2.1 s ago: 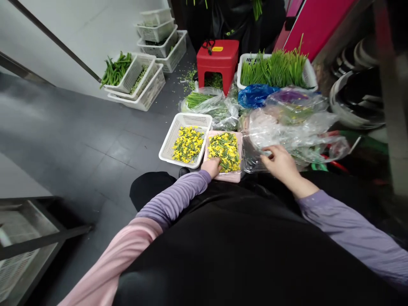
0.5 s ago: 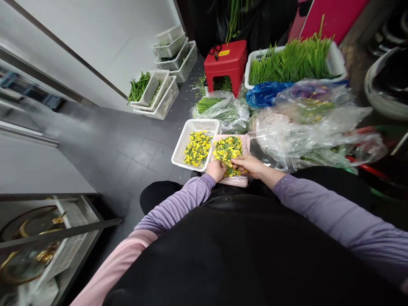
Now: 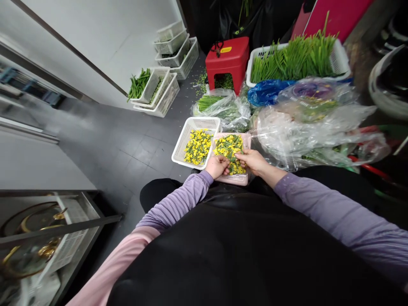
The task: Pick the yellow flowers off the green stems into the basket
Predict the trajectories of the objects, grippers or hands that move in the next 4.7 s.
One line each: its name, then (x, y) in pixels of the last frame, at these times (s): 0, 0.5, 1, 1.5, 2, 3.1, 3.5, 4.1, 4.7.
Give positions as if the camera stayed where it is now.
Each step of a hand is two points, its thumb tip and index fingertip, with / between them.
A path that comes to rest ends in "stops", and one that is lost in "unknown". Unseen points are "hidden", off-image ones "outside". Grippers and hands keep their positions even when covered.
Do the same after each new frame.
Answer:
left hand: (230, 162)/(230, 164) (226, 159)/(224, 167) (228, 160)/(225, 164) (232, 153)/(231, 160) (231, 163)/(232, 166) (225, 159)/(226, 164) (232, 163)/(233, 167) (229, 164)/(227, 164) (231, 167)/(231, 169)
right hand: (233, 155)/(238, 156) (238, 154)/(236, 153) (238, 154)/(238, 152) (233, 155)/(238, 156) (235, 153)/(240, 155) (231, 163)/(231, 162) (234, 158)/(236, 159) (240, 156)/(243, 156) (232, 161)/(236, 161)

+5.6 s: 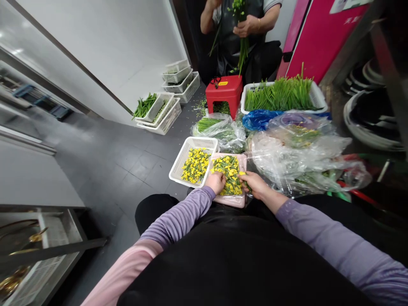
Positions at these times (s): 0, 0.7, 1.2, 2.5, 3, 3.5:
bunch of yellow flowers with green stems: (244, 181) (245, 181) (234, 182) (235, 179) (235, 183) (247, 171)
right hand: (236, 177)/(240, 177) (238, 177)/(242, 177) (230, 181)/(230, 178) (228, 177)/(232, 178) (227, 177)/(231, 179) (237, 171)/(240, 171)

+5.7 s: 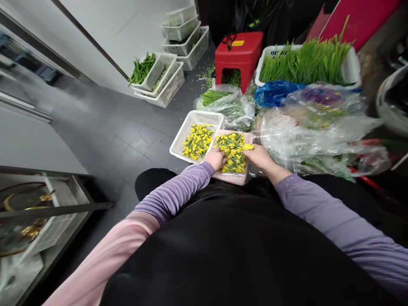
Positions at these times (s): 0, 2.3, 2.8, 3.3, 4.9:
bunch of yellow flowers with green stems: (247, 150) hidden hidden (237, 165) (247, 157)

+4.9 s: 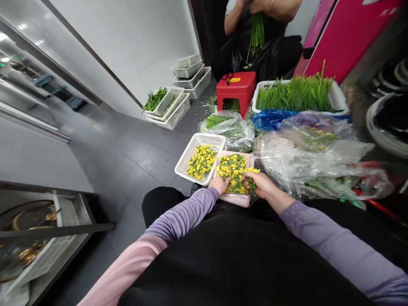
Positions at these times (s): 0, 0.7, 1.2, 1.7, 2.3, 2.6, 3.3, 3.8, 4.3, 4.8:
bunch of yellow flowers with green stems: (251, 178) (252, 177) (241, 177) (251, 176) (242, 184) (242, 186) (246, 179) (247, 181) (242, 182) (256, 172)
left hand: (230, 179)/(227, 185) (228, 177)/(227, 178) (235, 178)/(234, 178) (239, 187)/(236, 187) (236, 180)/(234, 181) (235, 181)/(233, 180) (221, 186)/(220, 187) (233, 184)/(234, 183) (237, 184)/(237, 187) (229, 184)/(234, 179)
right hand: (242, 176)/(245, 176) (243, 174)/(247, 176) (235, 176)/(238, 175) (242, 172)/(246, 170) (234, 183)/(236, 181) (234, 185)/(235, 182) (245, 186)/(246, 184) (243, 186)/(244, 183) (240, 186)/(240, 184) (246, 171)/(248, 171)

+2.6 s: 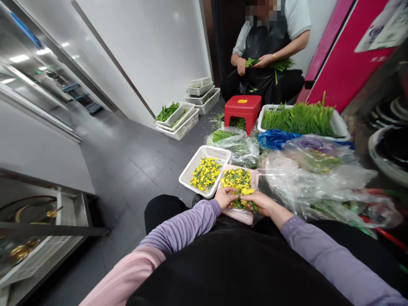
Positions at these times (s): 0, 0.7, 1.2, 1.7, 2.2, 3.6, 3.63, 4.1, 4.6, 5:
bunch of yellow flowers with green stems: (247, 199) (252, 194) (253, 196) (248, 196) (262, 187) (259, 185) (259, 185) (257, 185) (254, 189) (252, 192)
left hand: (240, 193)/(238, 192) (226, 198)/(225, 199) (239, 196)/(239, 196) (243, 197)/(242, 199) (234, 196)/(239, 193) (245, 187)/(247, 189) (246, 187)/(247, 189) (243, 191)/(244, 194) (238, 192)/(240, 195) (235, 189)/(238, 193)
right hand: (240, 197)/(241, 195) (250, 200)/(251, 199) (249, 201)/(250, 197) (246, 199)/(245, 197) (253, 185)/(255, 185) (258, 188)/(255, 187) (259, 188)/(256, 187) (253, 187)/(249, 185) (245, 186)/(245, 185) (244, 190)/(244, 189)

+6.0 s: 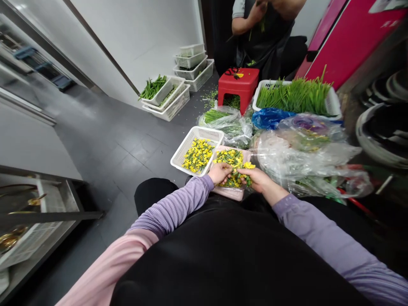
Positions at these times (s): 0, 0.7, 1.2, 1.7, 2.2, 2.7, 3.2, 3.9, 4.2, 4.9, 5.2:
bunch of yellow flowers with green stems: (246, 173) (245, 173) (252, 168) (252, 168) (245, 176) (254, 168) (250, 172) (247, 168) (244, 170) (241, 174) (240, 175)
left hand: (234, 168)/(232, 169) (234, 174)/(233, 177) (223, 176)/(225, 173) (231, 178)/(232, 176) (231, 172)/(230, 173) (230, 173)/(231, 171) (230, 172)/(229, 174) (228, 174)/(229, 173) (235, 172)/(233, 175) (233, 165)/(233, 169) (233, 166)/(231, 170)
right hand: (237, 172)/(238, 171) (236, 170)/(237, 169) (244, 165)/(245, 165) (244, 166)/(244, 165) (237, 174)/(238, 173) (245, 167)/(247, 166) (240, 171)/(243, 171) (240, 165)/(242, 166) (237, 167)/(239, 167) (234, 173)/(232, 171) (233, 176)/(232, 172)

